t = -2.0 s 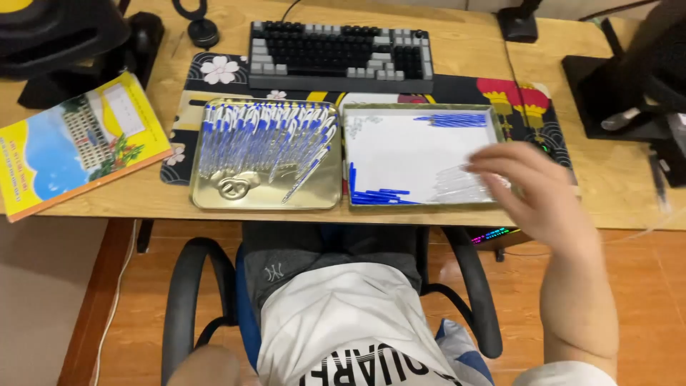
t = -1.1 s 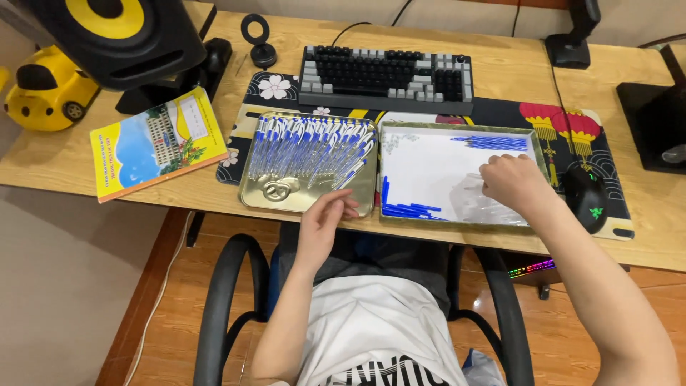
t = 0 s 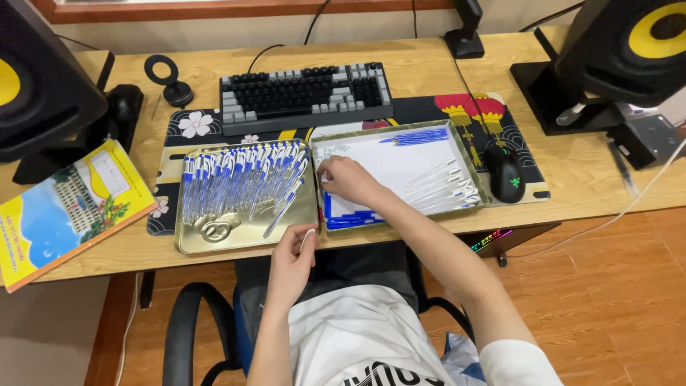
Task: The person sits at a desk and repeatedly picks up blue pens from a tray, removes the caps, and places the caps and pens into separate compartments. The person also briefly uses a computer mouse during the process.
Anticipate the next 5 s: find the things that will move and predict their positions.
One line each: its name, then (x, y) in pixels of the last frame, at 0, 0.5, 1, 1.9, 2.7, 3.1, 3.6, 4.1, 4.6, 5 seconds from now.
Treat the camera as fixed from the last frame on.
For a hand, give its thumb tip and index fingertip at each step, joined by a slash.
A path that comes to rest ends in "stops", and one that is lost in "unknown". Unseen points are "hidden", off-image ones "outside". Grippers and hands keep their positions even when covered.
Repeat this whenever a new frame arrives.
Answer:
clear pen barrel with white clip: (307, 240) (309, 227) (315, 235) (300, 216) (304, 226) (305, 220) (302, 222) (299, 223) (312, 217) (327, 222)
blue ink refill: hidden hidden hidden hidden (370, 180) (323, 204) hidden hidden hidden hidden
blue pen plunger cap: hidden hidden hidden hidden hidden hidden hidden hidden (351, 184) (369, 193)
left hand: (311, 235)/(317, 229) (319, 221)/(323, 212) (328, 227)/(329, 220) (310, 219)/(307, 206) (315, 227)/(317, 211) (310, 227)/(311, 212) (308, 226)/(307, 211) (305, 226)/(305, 212) (317, 223)/(319, 208) (334, 223)/(339, 207)
right hand: (324, 185)/(320, 174) (324, 201)/(320, 194) (333, 223)/(327, 216) (412, 144)/(413, 135) (365, 185)/(362, 181) (339, 201)/(334, 197) (337, 205)/(335, 208) (340, 207)/(338, 205) (348, 193)/(346, 174) (361, 197)/(370, 188)

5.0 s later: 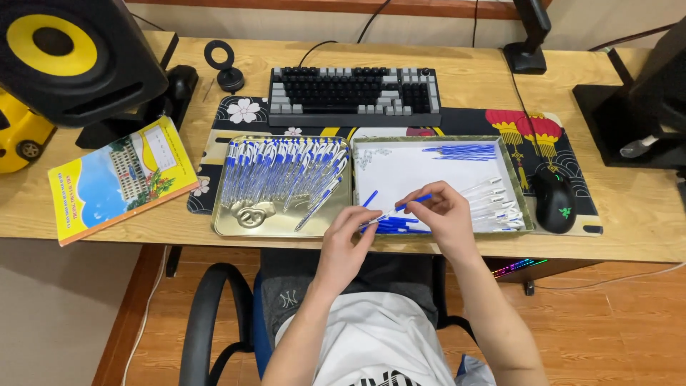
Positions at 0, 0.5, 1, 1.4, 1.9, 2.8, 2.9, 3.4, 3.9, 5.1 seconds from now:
clear pen barrel with white clip: (368, 225) (372, 224) (382, 222) (389, 225) (386, 222) (382, 220) (373, 215) (385, 221) (376, 221) hidden
left hand: (374, 227)/(382, 212) (375, 229)/(382, 215) (378, 229)/(384, 217) (381, 233)/(389, 220) (378, 228)/(385, 211) (378, 229)/(375, 217) (369, 224)/(366, 215) (381, 230)/(378, 224) (372, 230)/(366, 226) (321, 174)/(313, 172)
right hand: (405, 205)/(417, 197) (400, 210)/(405, 200) (399, 215)/(397, 208) (451, 197)/(444, 160) (425, 208)/(418, 166) (452, 212)/(444, 162) (469, 204)/(458, 159) (426, 213)/(407, 174) (448, 199)/(433, 164) (463, 175)/(460, 167)

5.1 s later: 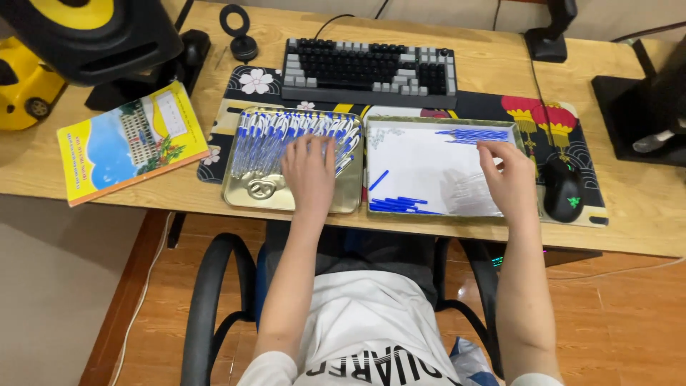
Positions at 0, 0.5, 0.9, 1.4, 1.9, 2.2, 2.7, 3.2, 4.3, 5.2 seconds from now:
clear pen barrel with white clip: hidden hidden (360, 188) (329, 188) (362, 184) (358, 185) (362, 187) (366, 186) (367, 190) (363, 194)
blue ink refill: hidden hidden hidden hidden hidden hidden hidden hidden (500, 137) (367, 192)
left hand: (333, 145)/(326, 143) (345, 169)/(347, 168) (345, 163)/(366, 173) (332, 174)/(341, 176) (366, 184)/(370, 187) (365, 183)/(363, 177) (371, 191)/(367, 176) (374, 192)/(370, 177) (376, 196)/(373, 179) (375, 199)/(372, 183)
right hand: (475, 153)/(473, 146) (477, 168)/(474, 168) (378, 200)/(371, 187) (373, 186)/(371, 172) (371, 180)/(371, 173) (387, 165)/(389, 157) (387, 176)/(386, 169) (407, 166)/(401, 156) (488, 146)/(490, 136) (394, 187)/(386, 179)

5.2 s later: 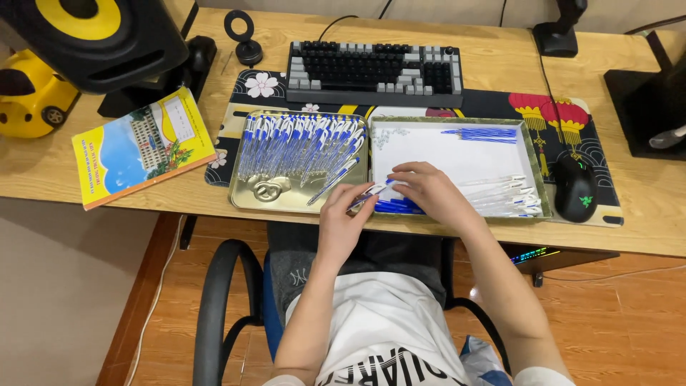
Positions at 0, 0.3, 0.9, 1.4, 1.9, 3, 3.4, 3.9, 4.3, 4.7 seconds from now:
clear pen barrel with white clip: (366, 195) (375, 197) (377, 202) (376, 198) (384, 202) (393, 206) (386, 207) (356, 198) (360, 212) (371, 243)
black computer mouse with green logo: (575, 189) (575, 189) (575, 189) (575, 189) (575, 189) (575, 189) (575, 189) (575, 182) (559, 169) (564, 161)
left hand: (377, 200)/(374, 184) (382, 202)/(379, 187) (389, 205)/(387, 191) (383, 204)/(382, 188) (387, 208)/(387, 192) (389, 212)/(390, 198) (388, 212)/(387, 194) (358, 205)/(360, 181) (364, 221)/(371, 208) outside
right hand: (397, 188)/(389, 179) (395, 189)/(392, 185) (408, 196)/(404, 190) (417, 192)/(412, 185) (413, 199)/(408, 193) (414, 208)/(404, 203) (446, 185)/(440, 138) (589, 150)/(596, 143) (549, 175)/(563, 154) (556, 163)/(579, 145)

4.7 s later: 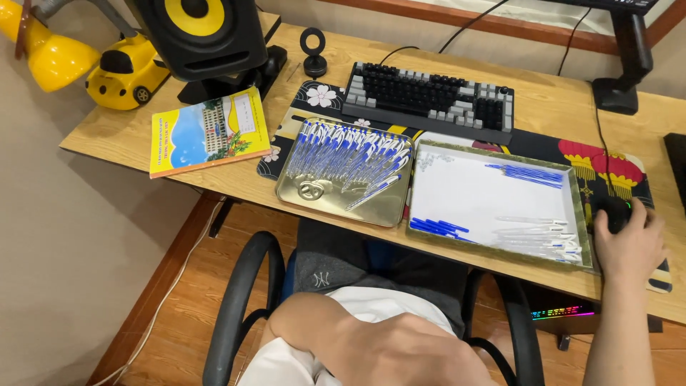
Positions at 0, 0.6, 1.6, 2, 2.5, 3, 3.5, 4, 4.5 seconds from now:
clear pen barrel with white clip: (415, 249) (430, 312) (252, 279) (243, 273) (373, 308) (445, 241) (399, 215) (430, 219) (423, 219)
left hand: outside (434, 322)/(462, 314) (266, 270)/(266, 275) (259, 277)/(266, 267) (376, 312)/(380, 302) (442, 238)/(451, 239) (402, 216)/(406, 208) (429, 226)/(437, 216) (419, 223)/(426, 214)
right hand: (605, 215)/(633, 202) (601, 214)/(618, 197) (517, 342)/(540, 328) (519, 331)/(542, 321) (501, 311)/(493, 309) (474, 237)/(454, 241) (633, 205)/(649, 200) (606, 208)/(642, 189) (607, 204)/(641, 190)

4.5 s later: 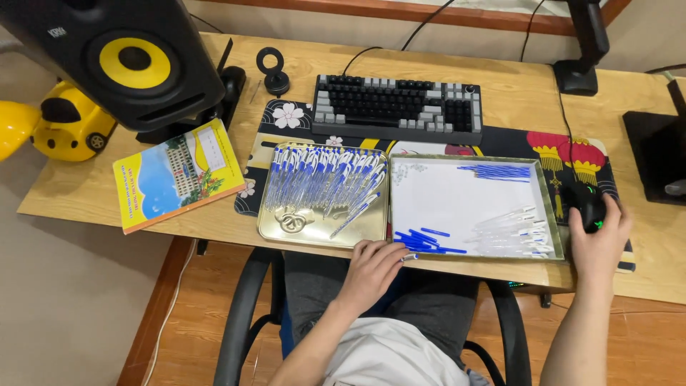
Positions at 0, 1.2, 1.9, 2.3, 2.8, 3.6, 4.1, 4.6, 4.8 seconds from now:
clear pen barrel with white clip: (405, 257) (371, 256) (369, 254) (371, 259) (371, 263) (357, 186) hidden hidden hidden
clear pen barrel with white clip: hidden hidden hidden hidden hidden hidden hidden (359, 241) (341, 239)
black computer mouse with green logo: (585, 208) (590, 232) (596, 222) (602, 247) stops
left hand: (402, 262)/(407, 251) (364, 246)/(364, 235) (362, 243)/(364, 232) (363, 248)/(364, 240) (369, 254)/(366, 243) (372, 186)/(360, 172) (373, 206)/(367, 199) (362, 227)/(376, 224) (350, 237)/(360, 233)
right hand: (574, 213)/(603, 196) (550, 211)/(541, 207) (591, 210)/(605, 207) (615, 208)/(641, 204) (432, 197)/(426, 189) (450, 208)/(454, 207) (501, 230)/(497, 223) (383, 257)/(375, 240) (424, 195)/(420, 185)

